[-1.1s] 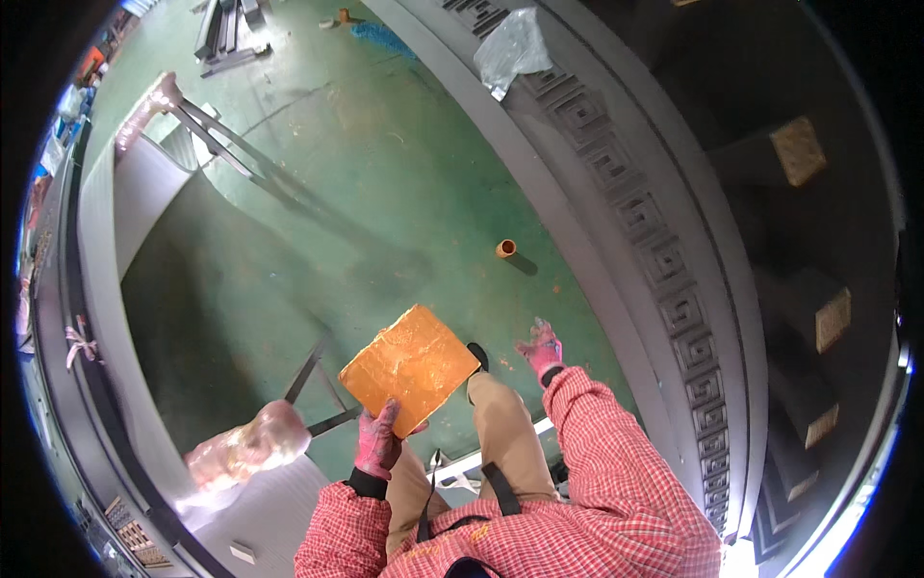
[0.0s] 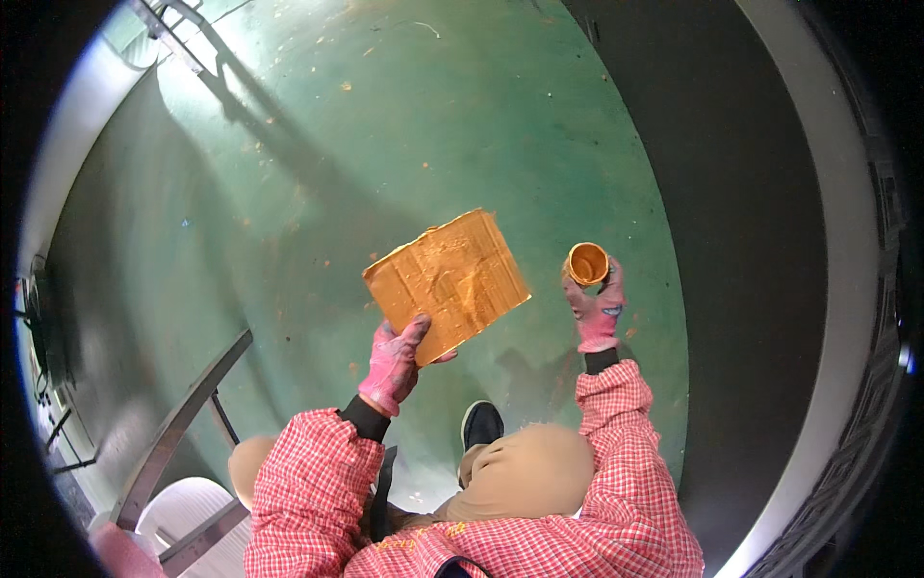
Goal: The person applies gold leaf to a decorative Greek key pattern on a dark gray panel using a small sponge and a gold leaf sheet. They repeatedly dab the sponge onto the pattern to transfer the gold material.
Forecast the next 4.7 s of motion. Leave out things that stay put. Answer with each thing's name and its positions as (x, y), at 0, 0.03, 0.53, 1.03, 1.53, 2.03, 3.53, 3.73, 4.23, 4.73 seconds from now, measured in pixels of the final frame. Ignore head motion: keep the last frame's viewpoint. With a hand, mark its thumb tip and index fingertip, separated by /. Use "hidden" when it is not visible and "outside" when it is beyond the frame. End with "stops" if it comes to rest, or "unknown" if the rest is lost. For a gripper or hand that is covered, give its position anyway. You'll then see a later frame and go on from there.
gold-coated cardboard sheet: (446, 285) (448, 285) (452, 282) (458, 284) (458, 284) (452, 284) (456, 312) (456, 371) hidden hidden
small cup of gold paint: (586, 264) (586, 263) (491, 296) (483, 292) (487, 290) (525, 276) (583, 263) (583, 263) (583, 263) hidden
left hand: (423, 316)/(422, 299) (423, 315)/(423, 298) (434, 312)/(436, 293) (436, 310)/(442, 295) (437, 309)/(444, 294) (431, 312)/(434, 294) (420, 363)/(433, 345) (422, 448)/(447, 406) unknown
right hand: (562, 280)/(594, 257) (560, 281)/(593, 255) (520, 308)/(518, 270) (515, 307)/(503, 266) (520, 300)/(503, 262) (539, 303)/(540, 252) (505, 363)/(509, 326) (534, 369)/(533, 327) (594, 211)/(535, 143) unknown

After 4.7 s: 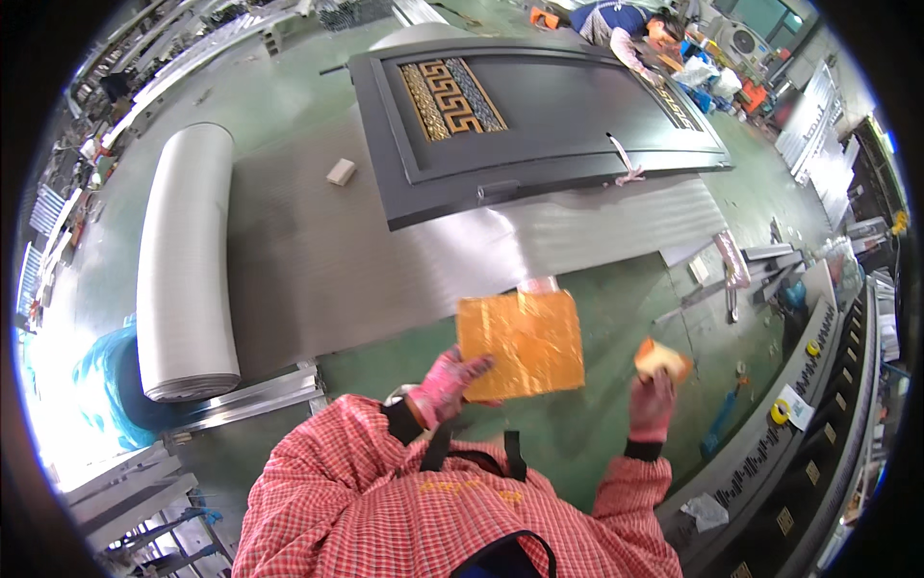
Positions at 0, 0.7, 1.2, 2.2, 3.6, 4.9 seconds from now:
gold-coated cardboard sheet: (520, 345) (338, 204) (300, 141) (327, 67) (376, 36) (393, 35)
small gold-stained sponge: (661, 361) (403, 160) (344, 112) (344, 55) (464, 93) (462, 89)
left hand: (487, 356)/(489, 346) (313, 218)/(323, 218) (280, 153)/(289, 155) (310, 70)/(318, 76) (361, 29)/(364, 39) (378, 26)/(381, 37)
right hand: (636, 375)/(647, 367) (395, 171)/(402, 154) (340, 124)/(343, 108) (345, 57)/(351, 49) (459, 92)/(468, 92) (458, 88)/(467, 89)

